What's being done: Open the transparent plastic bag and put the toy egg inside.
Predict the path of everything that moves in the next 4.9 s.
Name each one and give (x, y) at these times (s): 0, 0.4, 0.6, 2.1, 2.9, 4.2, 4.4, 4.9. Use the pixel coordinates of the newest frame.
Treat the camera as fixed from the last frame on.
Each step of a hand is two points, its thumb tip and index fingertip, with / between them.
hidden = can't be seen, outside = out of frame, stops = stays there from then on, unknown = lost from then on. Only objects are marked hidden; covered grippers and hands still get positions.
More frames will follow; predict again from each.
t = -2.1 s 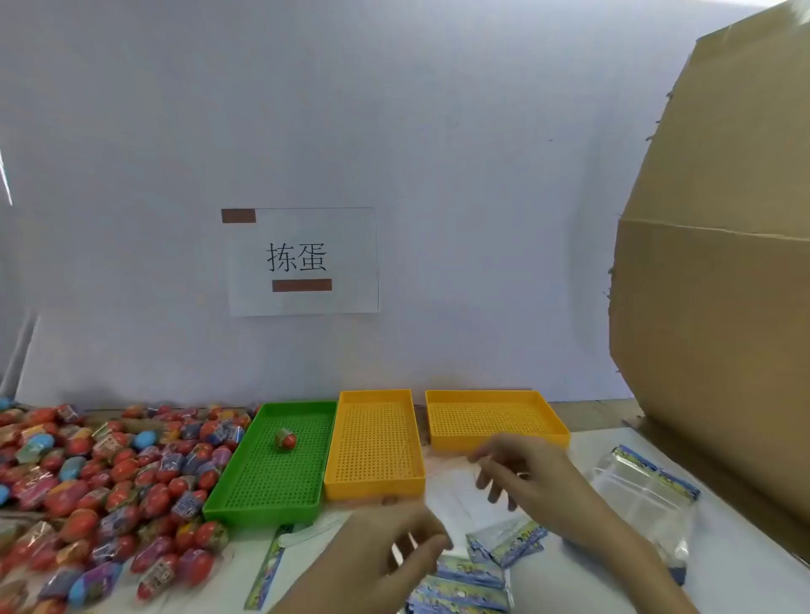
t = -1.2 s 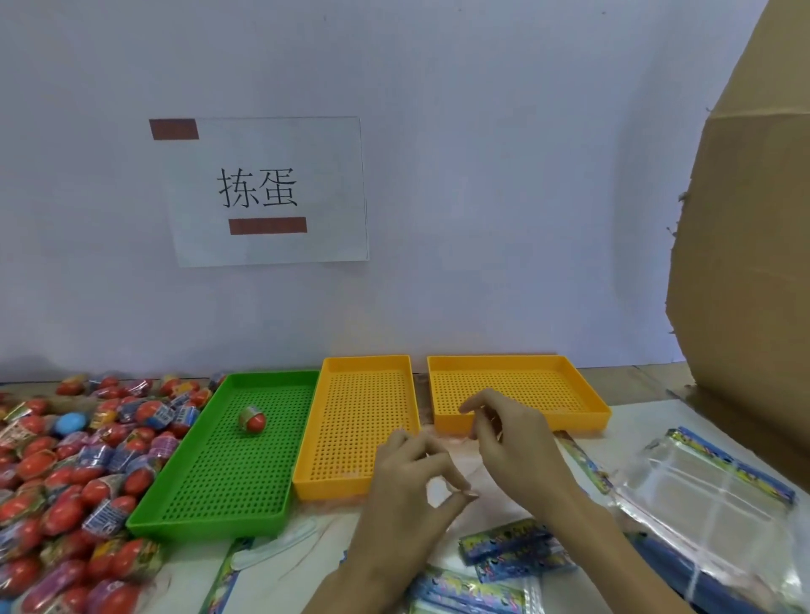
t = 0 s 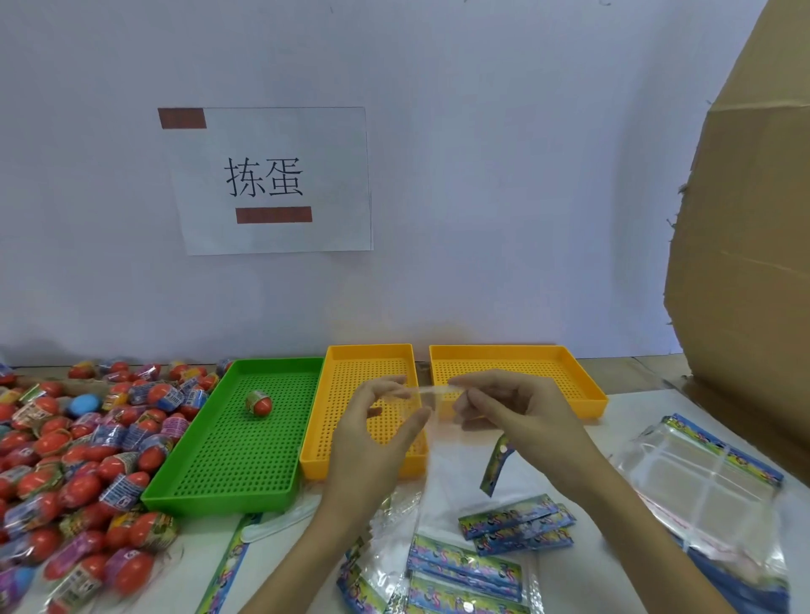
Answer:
transparent plastic bag with printed header: (466, 433) (454, 427) (452, 419) (416, 432) (408, 417) (318, 383) (322, 385) (330, 390)
left hand: (428, 410)/(413, 398) (404, 391)/(404, 429) (427, 406)/(416, 396) (400, 400)/(398, 413) (398, 410)/(398, 393) (345, 383)/(343, 382) unknown
right hand: (474, 393)/(454, 383) (472, 395)/(452, 389) (483, 385)/(467, 379) (429, 424)/(436, 415) (443, 404)/(440, 402) (332, 350)/(321, 341) unknown

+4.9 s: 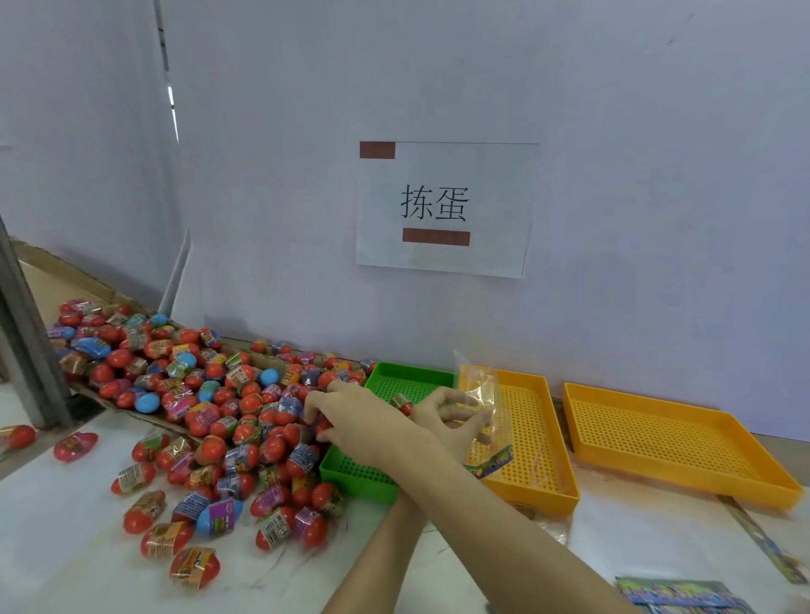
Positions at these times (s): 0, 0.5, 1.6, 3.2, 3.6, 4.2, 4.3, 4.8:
transparent plastic bag with printed header: (502, 411) (505, 417) (530, 447) hidden hidden (483, 418) (488, 417) (517, 445)
red toy egg with blue label: hidden (528, 364) (539, 396) hidden hidden (467, 419) (471, 420) hidden
red toy egg with pink label: hidden hidden hidden hidden hidden (521, 396) (528, 389) (543, 385)

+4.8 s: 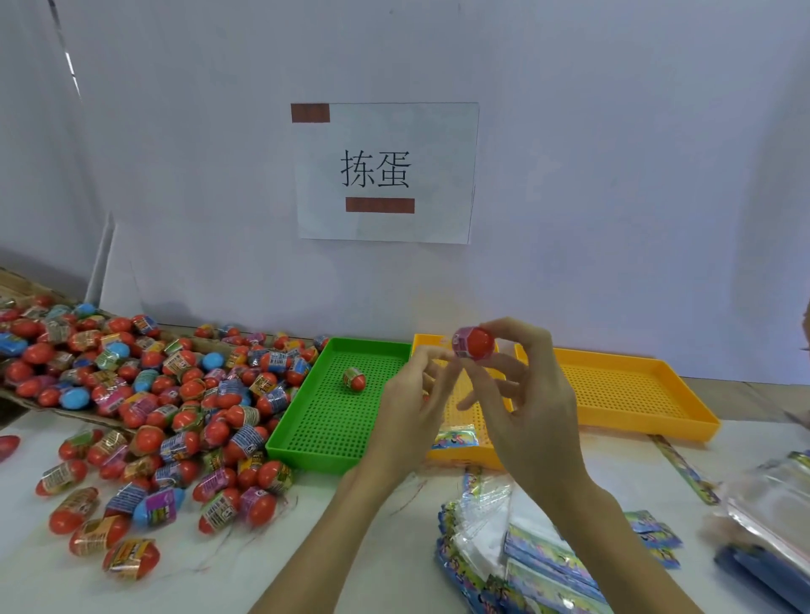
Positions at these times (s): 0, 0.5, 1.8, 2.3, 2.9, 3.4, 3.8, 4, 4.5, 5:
transparent plastic bag with printed header: (456, 405) (455, 405) (461, 402) (468, 400) (467, 401) (465, 397) (468, 394) (451, 382) (448, 379) (463, 404)
red toy egg with blue label: hidden hidden (447, 410) (456, 401) (445, 407) hidden hidden hidden (462, 383) (482, 401)
red toy egg with pink label: (473, 343) (474, 357) (475, 380) (473, 372) (463, 390) (457, 391) (460, 400) (435, 377) (441, 381) (454, 398)
left hand: (460, 357)/(462, 362) (445, 353)/(463, 361) (461, 363)/(462, 349) (483, 418)/(474, 372) (485, 420)/(472, 390) (489, 415)/(473, 394) (492, 404)/(484, 390) (467, 376)/(460, 375) (432, 355)/(460, 361) (454, 373)/(455, 367)
right hand: (467, 357)/(489, 328) (472, 371)/(476, 342) (470, 397)/(463, 372) (480, 385)/(478, 358) (474, 385)/(472, 368) (473, 391)/(468, 376) (492, 384)/(463, 381) (491, 358)/(501, 311) (467, 397)/(470, 384) (451, 410)/(457, 392)

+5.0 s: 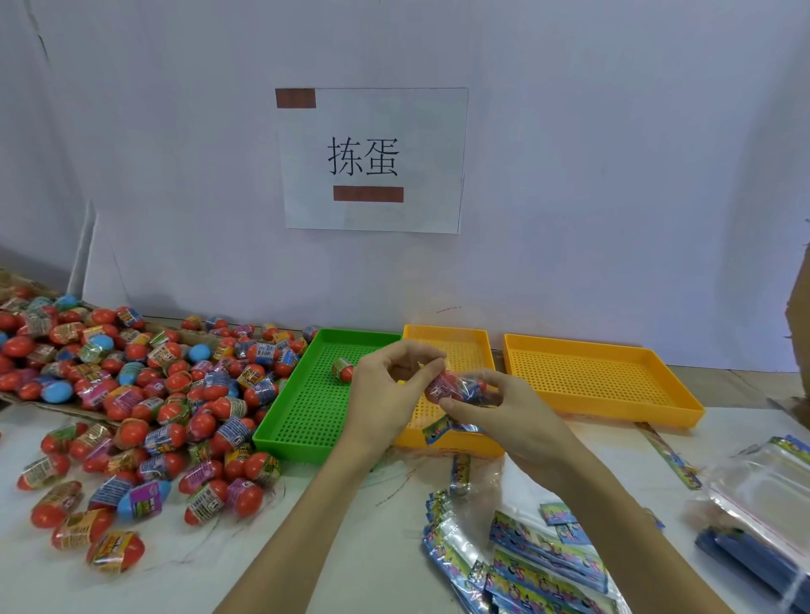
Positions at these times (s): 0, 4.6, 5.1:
right hand: (439, 400)/(445, 382) (274, 405)/(254, 391) unknown

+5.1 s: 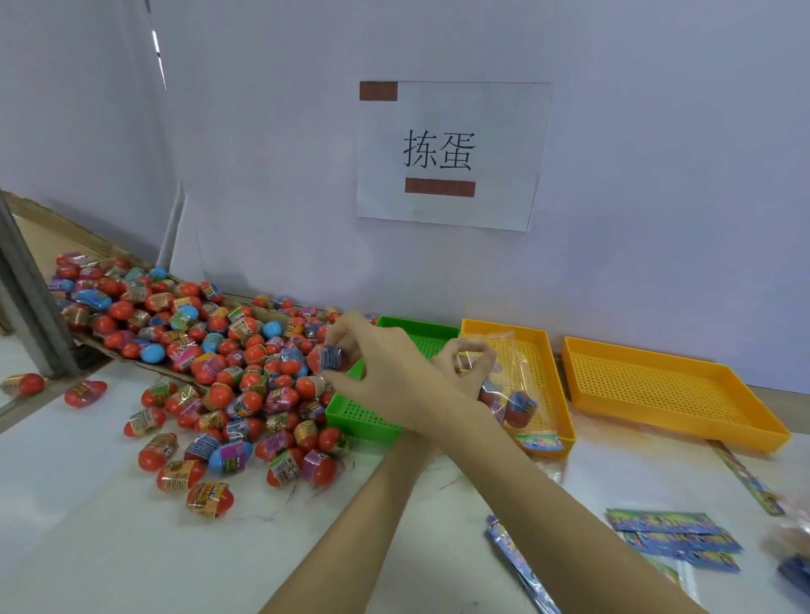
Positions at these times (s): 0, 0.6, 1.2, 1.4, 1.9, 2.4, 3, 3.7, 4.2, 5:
transparent plastic bag with printed header: hidden (524, 409) (541, 414) (542, 416) (540, 427) (532, 406) (536, 414) (551, 411) (545, 432) (545, 447)
red toy egg with blue label: hidden (535, 424) (537, 432) (536, 434) (536, 444) (538, 430) (553, 438) (571, 436) (557, 458) (544, 470)
red toy egg with pink label: hidden (510, 421) hidden hidden hidden (508, 424) (521, 437) (536, 430) (523, 440) (526, 449)
red toy egg with blue-grey label: hidden hidden hidden hidden hidden (510, 392) (517, 402) (534, 396) (536, 411) (539, 422)
red toy egg with blue label: hidden (555, 338) (560, 355) (553, 369) (543, 410) (533, 396) (544, 404) (563, 400) (562, 425) (558, 439)

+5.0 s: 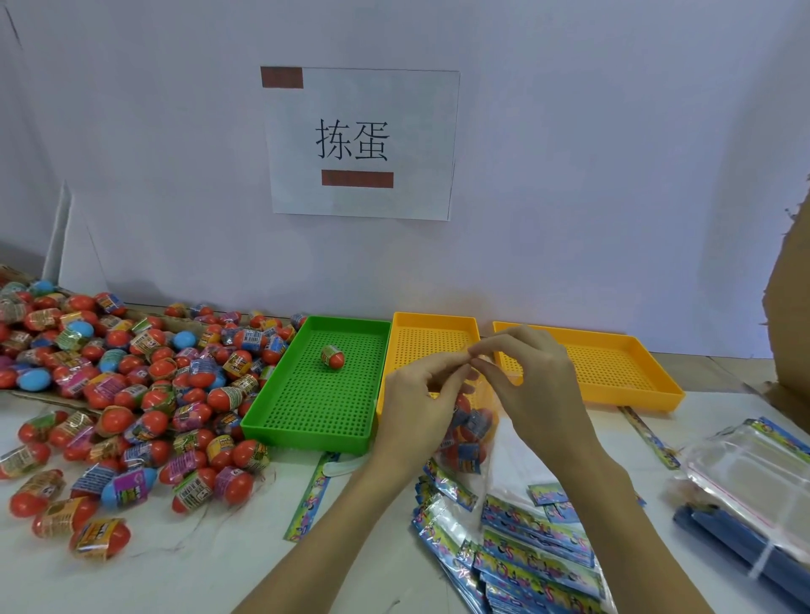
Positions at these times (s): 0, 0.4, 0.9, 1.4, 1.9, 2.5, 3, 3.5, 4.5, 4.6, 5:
transparent plastic bag with printed header: (466, 433) (468, 434) (452, 419) (453, 417) (451, 405) (453, 404) (453, 407) (469, 403) (465, 416) stops
red toy egg with blue label: (466, 456) (464, 458) (466, 441) (463, 440) (462, 429) (462, 427) (461, 430) (485, 424) (480, 429) stops
red toy egg with pink label: (448, 438) (443, 437) (436, 435) (432, 429) (432, 420) (431, 418) (431, 417) (455, 422) (448, 426) stops
red toy egg with blue-grey label: (459, 409) (453, 405) (445, 399) (443, 398) (442, 389) (442, 388) (443, 389) (454, 390) stops
red toy egg with blue label: (477, 424) (477, 427) (471, 406) (469, 407) (467, 395) (467, 395) (467, 397) (482, 391) stops
left hand: (462, 368)/(473, 359) (461, 369)/(473, 359) (433, 357)/(441, 349) (434, 353)/(442, 345) (433, 344)/(437, 334) (435, 343)/(441, 334) (437, 342)/(440, 333) (435, 356)/(435, 348) (421, 369)/(433, 358) (418, 369)/(435, 358) (435, 371)/(433, 357)
right hand: (479, 361)/(476, 352) (480, 364)/(481, 357) (614, 343)/(614, 346) (566, 377)/(544, 376) (524, 377)/(524, 384) (544, 389)/(502, 378) (489, 368)/(487, 371) (507, 363)/(502, 358) (511, 373)/(503, 366) stops

